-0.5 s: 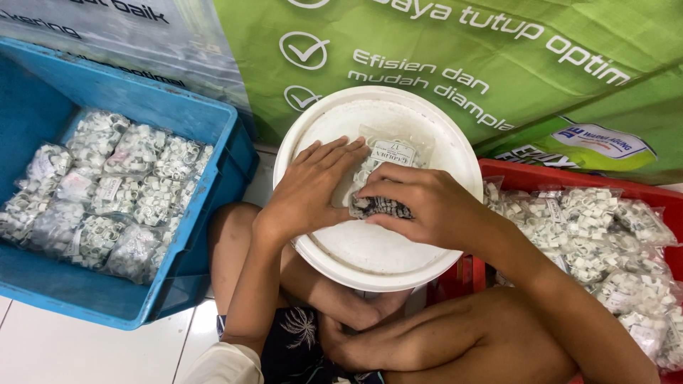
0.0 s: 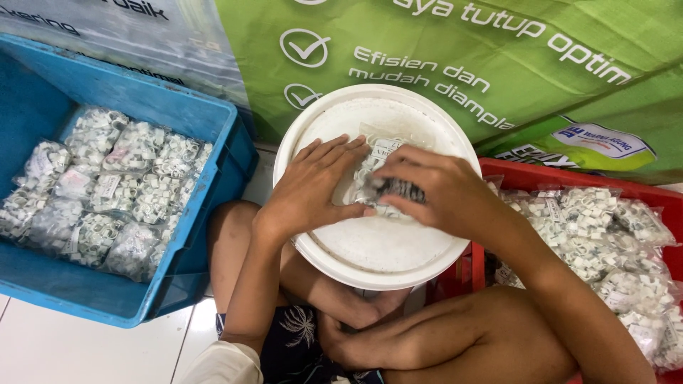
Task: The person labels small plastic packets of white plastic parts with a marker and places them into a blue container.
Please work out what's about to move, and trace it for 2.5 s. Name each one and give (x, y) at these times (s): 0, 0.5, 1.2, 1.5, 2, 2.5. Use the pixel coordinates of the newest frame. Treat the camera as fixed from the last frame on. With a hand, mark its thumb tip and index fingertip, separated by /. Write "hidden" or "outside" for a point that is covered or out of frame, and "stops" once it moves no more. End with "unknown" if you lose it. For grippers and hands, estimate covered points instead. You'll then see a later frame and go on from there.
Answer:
dark patterned cloth wad: (397, 190) (398, 180) (384, 202) (405, 165) (411, 166) (415, 170)
right hand: (380, 199)/(377, 179) (385, 187)/(384, 172) (369, 213)/(365, 194) (397, 175)/(398, 159) (401, 174)/(402, 151) (403, 182)/(401, 157)

